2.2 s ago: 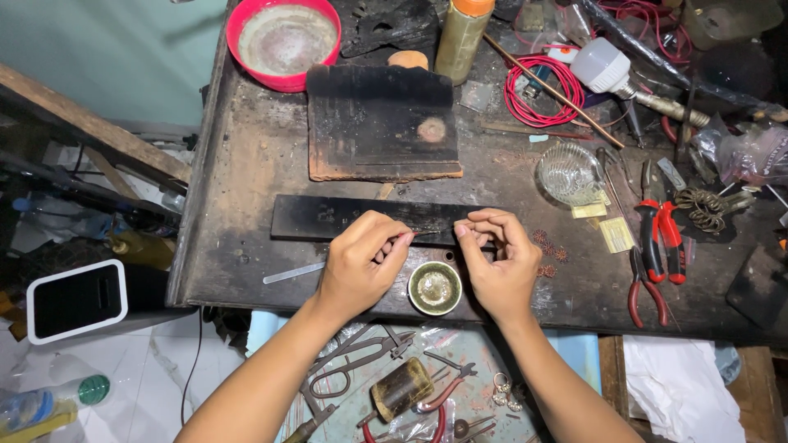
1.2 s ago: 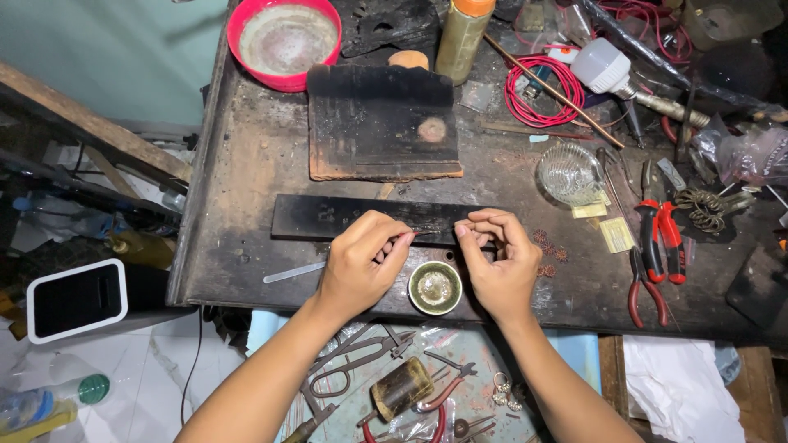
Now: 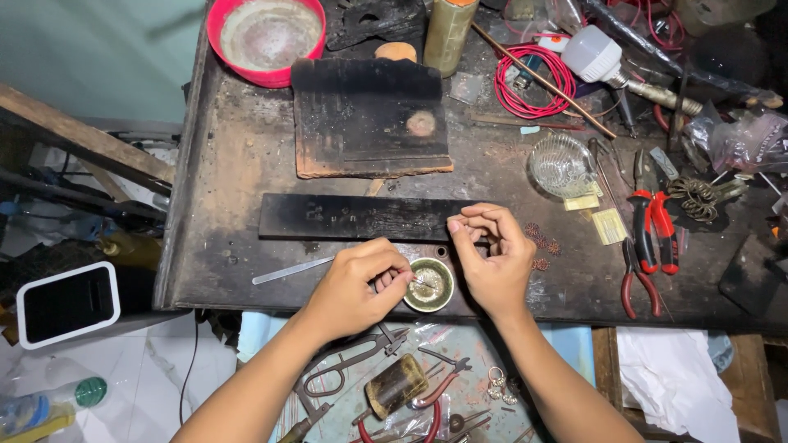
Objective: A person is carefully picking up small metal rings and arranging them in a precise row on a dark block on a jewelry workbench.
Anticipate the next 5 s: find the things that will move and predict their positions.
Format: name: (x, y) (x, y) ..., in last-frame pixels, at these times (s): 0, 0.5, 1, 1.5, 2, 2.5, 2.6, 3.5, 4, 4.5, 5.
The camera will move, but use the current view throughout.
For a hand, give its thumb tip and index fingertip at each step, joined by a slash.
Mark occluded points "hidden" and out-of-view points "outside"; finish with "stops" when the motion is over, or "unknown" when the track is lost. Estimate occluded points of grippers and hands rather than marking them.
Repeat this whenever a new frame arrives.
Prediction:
thin metal pick: (417, 282) (418, 283) (402, 241) (405, 228) stops
left hand: (408, 273)/(408, 277) (410, 276)/(410, 280) (389, 244)/(393, 249) (389, 230)/(393, 232) stops

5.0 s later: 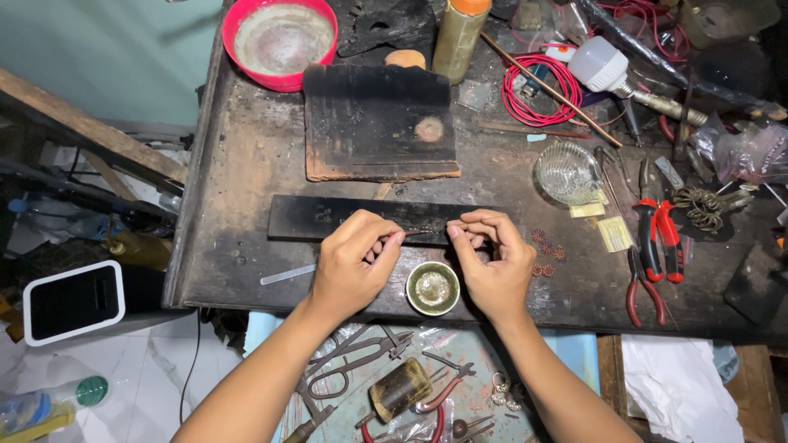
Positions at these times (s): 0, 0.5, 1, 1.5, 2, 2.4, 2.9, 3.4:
thin metal pick: (412, 231) (413, 233) (415, 262) (426, 283) (425, 284) (416, 262) (406, 232) (408, 232)
left hand: (399, 233)/(401, 235) (399, 233)/(401, 235) (407, 258)/(407, 264) (414, 277)/(416, 279) (415, 279)/(415, 283) (401, 258)/(404, 262) (389, 234)/(393, 235) (391, 236)/(394, 236)

